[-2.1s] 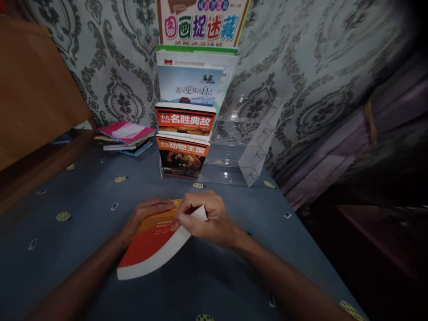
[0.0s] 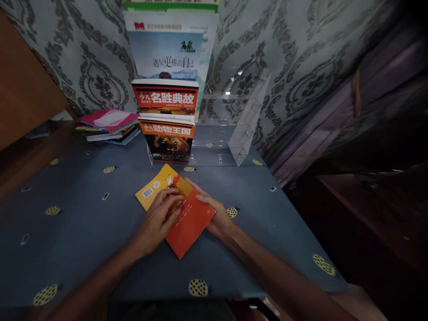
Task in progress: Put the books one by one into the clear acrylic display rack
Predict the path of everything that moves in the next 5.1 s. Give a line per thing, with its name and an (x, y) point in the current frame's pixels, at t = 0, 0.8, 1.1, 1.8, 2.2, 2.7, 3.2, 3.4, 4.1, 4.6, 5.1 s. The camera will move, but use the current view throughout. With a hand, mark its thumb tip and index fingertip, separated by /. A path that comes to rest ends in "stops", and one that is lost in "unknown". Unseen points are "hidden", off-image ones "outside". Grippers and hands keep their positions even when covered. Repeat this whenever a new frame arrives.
orange and yellow paperback book: (177, 209) (172, 209) (174, 208) (145, 160) (157, 136) (167, 123) (168, 129) (167, 129) (175, 133) (181, 137) (172, 141)
left hand: (180, 209)/(186, 198) (160, 251)/(169, 207) (155, 222)/(166, 204) (121, 157)/(131, 158) (123, 128)/(138, 132) (134, 111)/(151, 116) (138, 119)/(153, 118) (136, 117)/(154, 121) (166, 141)/(158, 134) (164, 142)/(159, 139) (155, 140)/(153, 142)
right hand: (195, 196)/(184, 179) (194, 201)/(186, 182) (198, 184)/(184, 180) (165, 167)/(165, 162) (176, 147)/(175, 139) (189, 136)/(189, 121) (188, 141)/(188, 127) (189, 141)/(188, 128) (185, 151)/(188, 144) (187, 149)/(191, 147) (189, 147)/(190, 147)

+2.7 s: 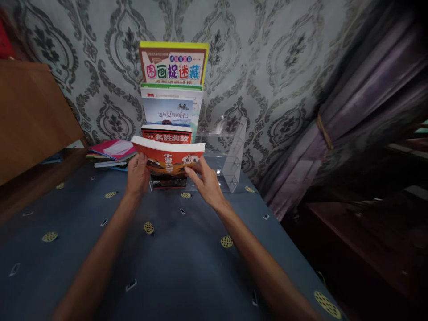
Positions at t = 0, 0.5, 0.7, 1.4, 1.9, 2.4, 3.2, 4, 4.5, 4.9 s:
orange and yellow paperback book: (167, 158) (167, 161) (166, 161) (174, 163) (179, 166) (170, 169) stops
left hand: (143, 151)/(155, 152) (144, 155)/(156, 153) (143, 153)/(157, 155) (165, 170)/(159, 163) (163, 170)/(159, 167) (155, 169)/(154, 170) (152, 163)/(151, 165) (151, 163)/(149, 166) (151, 162)/(151, 163) (152, 161)/(152, 163)
right hand: (184, 168)/(185, 155) (184, 172)/(184, 159) (185, 171)/(184, 159) (182, 178)/(184, 172) (184, 176)/(187, 175) (186, 175)/(187, 174) (183, 176)/(185, 174) (182, 177)/(185, 181) (181, 177)/(187, 176) (182, 176)/(186, 176)

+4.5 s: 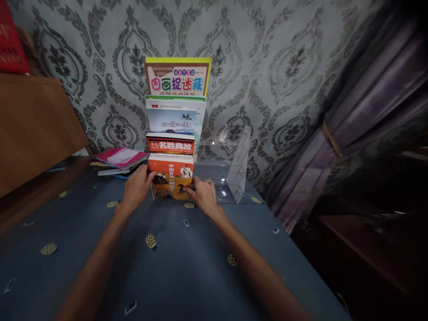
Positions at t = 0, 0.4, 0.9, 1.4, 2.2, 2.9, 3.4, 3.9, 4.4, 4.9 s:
left hand: (154, 172)/(154, 172) (155, 171)/(155, 172) (156, 171)/(154, 170) (159, 171)/(154, 168) (159, 161)/(146, 143) (162, 156)/(160, 146) (162, 156)/(160, 146) (162, 157)/(159, 146) (161, 157)/(157, 146) (143, 168)/(143, 161)
right hand: (184, 186)/(190, 186) (185, 186)/(189, 186) (186, 189)/(188, 186) (209, 169)/(202, 166) (202, 170)/(196, 161) (185, 177)/(189, 159) stops

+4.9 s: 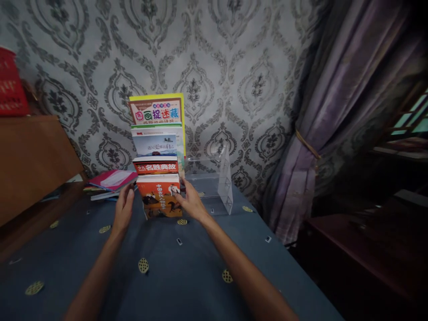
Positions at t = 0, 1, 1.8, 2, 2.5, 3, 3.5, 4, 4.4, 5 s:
left hand: (132, 189)/(133, 182) (127, 190)/(134, 185) (134, 192)/(140, 181) (134, 193)/(140, 181) (137, 194)/(140, 181) (138, 196)/(142, 181) (137, 199)/(142, 185) stops
right hand: (174, 193)/(175, 177) (174, 202)/(180, 191) (171, 205)/(181, 191) (172, 205)/(180, 191) (172, 205)/(179, 191) (172, 205)/(177, 190) (173, 205)/(179, 190) (172, 205)/(180, 190) (171, 203)/(179, 189) (171, 197)/(178, 184)

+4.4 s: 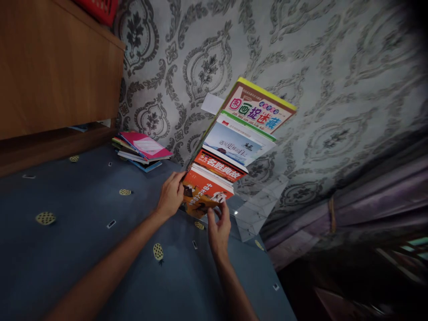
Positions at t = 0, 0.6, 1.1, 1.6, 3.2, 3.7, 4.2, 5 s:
left hand: (179, 183)/(189, 173) (180, 184)/(189, 172) (166, 178)/(175, 175) (171, 183)/(184, 171) (178, 186)/(189, 167) stops
right hand: (211, 207)/(220, 195) (219, 203)/(225, 191) (213, 208)/(217, 198) (207, 215)/(211, 204) (235, 199)/(235, 188) (232, 190)/(219, 184) (229, 191)/(225, 184) (229, 192)/(224, 188)

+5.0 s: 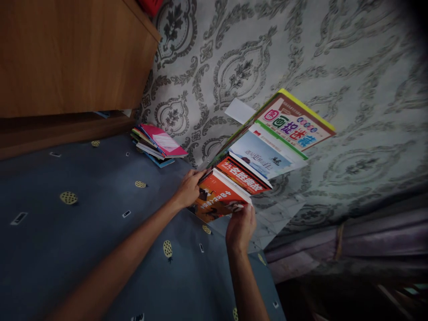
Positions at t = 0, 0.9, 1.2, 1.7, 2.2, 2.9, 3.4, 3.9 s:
left hand: (195, 186)/(209, 169) (193, 175)/(209, 161) (186, 181)/(201, 176) (191, 186)/(204, 182) (192, 187)/(205, 175) (196, 189)/(208, 174) (189, 181)/(201, 181) (191, 185)/(202, 185)
right hand: (250, 203)/(242, 198) (265, 202)/(259, 192) (236, 221)/(233, 215) (221, 213)/(221, 208) (222, 213)/(221, 208) (217, 211)/(221, 204) (215, 218)/(215, 213) (213, 217)/(214, 213)

